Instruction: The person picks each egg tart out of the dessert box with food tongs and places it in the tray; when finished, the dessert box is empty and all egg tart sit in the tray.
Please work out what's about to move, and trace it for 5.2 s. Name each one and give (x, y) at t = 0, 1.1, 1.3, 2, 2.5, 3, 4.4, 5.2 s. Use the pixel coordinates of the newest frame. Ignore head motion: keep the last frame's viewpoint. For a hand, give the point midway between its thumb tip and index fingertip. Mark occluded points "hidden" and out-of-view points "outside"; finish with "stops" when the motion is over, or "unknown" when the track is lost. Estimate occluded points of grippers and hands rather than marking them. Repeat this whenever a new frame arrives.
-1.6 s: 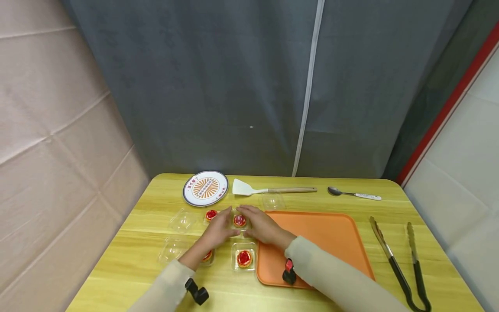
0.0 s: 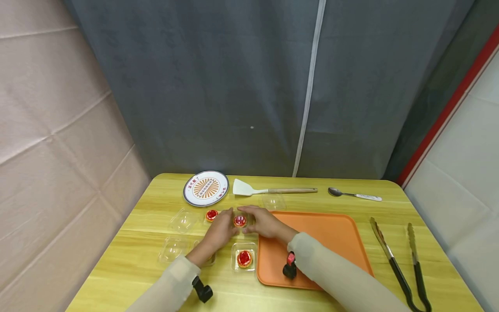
clear plastic box lid: (240, 218) (240, 218) (241, 217) (241, 217) (240, 217) (240, 216) (260, 209) (287, 205)
left hand: (235, 221) (236, 221) (236, 221) (236, 219) (235, 219) (235, 221) (258, 212) (285, 206)
right hand: (239, 221) (240, 220) (241, 220) (242, 220) (243, 220) (242, 219) (266, 208) (300, 205)

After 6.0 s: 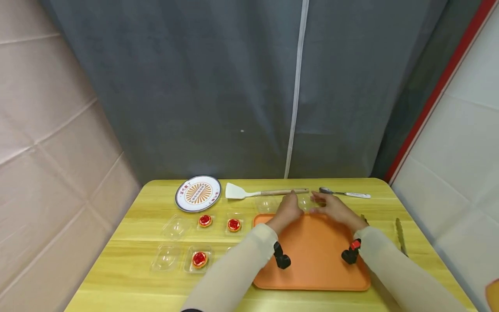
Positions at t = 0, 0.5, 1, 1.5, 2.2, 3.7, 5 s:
metal tongs with black handles: (398, 246) (398, 246) (398, 246) (398, 246) (398, 246) (398, 246) (392, 254)
left hand: (298, 202) (298, 202) (299, 201) (301, 202) (297, 199) (207, 219) (206, 223)
right hand: (311, 201) (311, 202) (311, 202) (311, 203) (315, 200) (395, 235) (397, 247)

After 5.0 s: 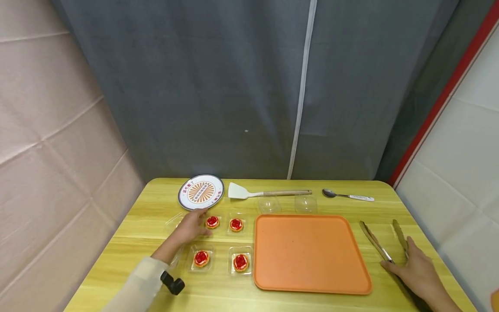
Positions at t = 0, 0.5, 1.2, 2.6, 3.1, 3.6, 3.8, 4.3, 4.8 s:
metal tongs with black handles: (398, 260) (394, 255) (288, 219) (234, 213) (237, 212) (249, 210) (257, 212) (281, 218) (299, 226)
egg tart with red topping: (212, 222) (213, 222) (214, 221) (212, 221) (216, 217) (225, 212) (234, 212) (255, 216) (270, 219)
right hand: (400, 251) (388, 241) (270, 218) (225, 221) (225, 219) (235, 216) (243, 217) (267, 220) (282, 226)

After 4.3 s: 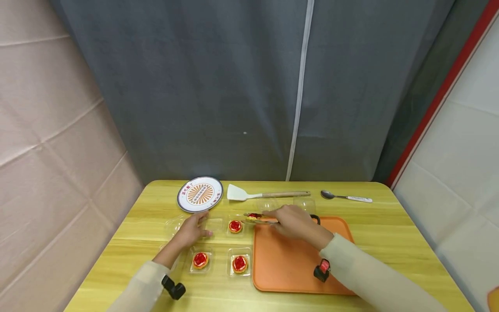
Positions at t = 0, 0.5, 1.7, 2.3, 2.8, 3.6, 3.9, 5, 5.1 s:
metal tongs with black handles: (279, 218) (297, 225) (300, 233) (294, 226) (277, 221) (265, 222) (262, 221) stops
egg tart with red topping: (254, 217) (269, 220) (270, 229) stops
left hand: (209, 224) (209, 224) (209, 223) (207, 222) (226, 223) (229, 226) stops
right hand: (266, 221) (281, 227) (286, 235) (277, 227) (261, 224) (251, 225) (249, 225) stops

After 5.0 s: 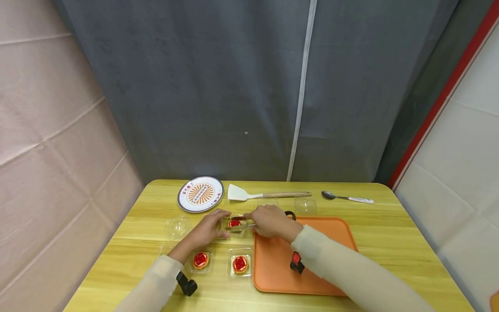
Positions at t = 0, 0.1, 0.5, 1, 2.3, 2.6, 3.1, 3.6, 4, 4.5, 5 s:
metal tongs with black handles: (259, 220) (259, 220) (260, 221) (263, 222) (313, 227) (321, 232) (323, 236) (320, 236) (314, 236) (294, 237) (266, 243)
egg tart with red topping: (235, 224) (234, 224) (234, 223) (237, 223) (279, 221) (288, 225) (290, 230) stops
left hand: (230, 226) (230, 226) (230, 226) (230, 226) (230, 226) (230, 225) (230, 225) (230, 225) (231, 225) (223, 226) (202, 250)
right hand: (246, 226) (246, 225) (247, 225) (250, 225) (298, 227) (306, 231) (308, 235) (304, 236) (299, 235) (278, 238) (252, 245)

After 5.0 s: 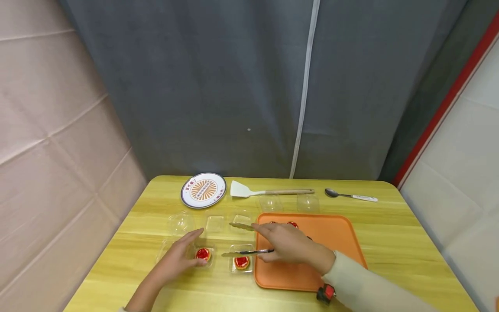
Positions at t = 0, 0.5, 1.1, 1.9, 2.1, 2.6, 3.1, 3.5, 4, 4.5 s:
metal tongs with black handles: (267, 240) (250, 245) (241, 246) (232, 248) (232, 248) (235, 243) (253, 241) (279, 242) (300, 250) (303, 252)
egg tart with red topping: (203, 255) (203, 256) (207, 254) (206, 255) (207, 255) (210, 249) (225, 244) (249, 241) (270, 246) (272, 247)
left hand: (204, 246) (205, 254) (209, 255) stops
right hand: (254, 242) (236, 248) (227, 251) (220, 256) (220, 256) (221, 253) (238, 246) (263, 244) (284, 251) (287, 253)

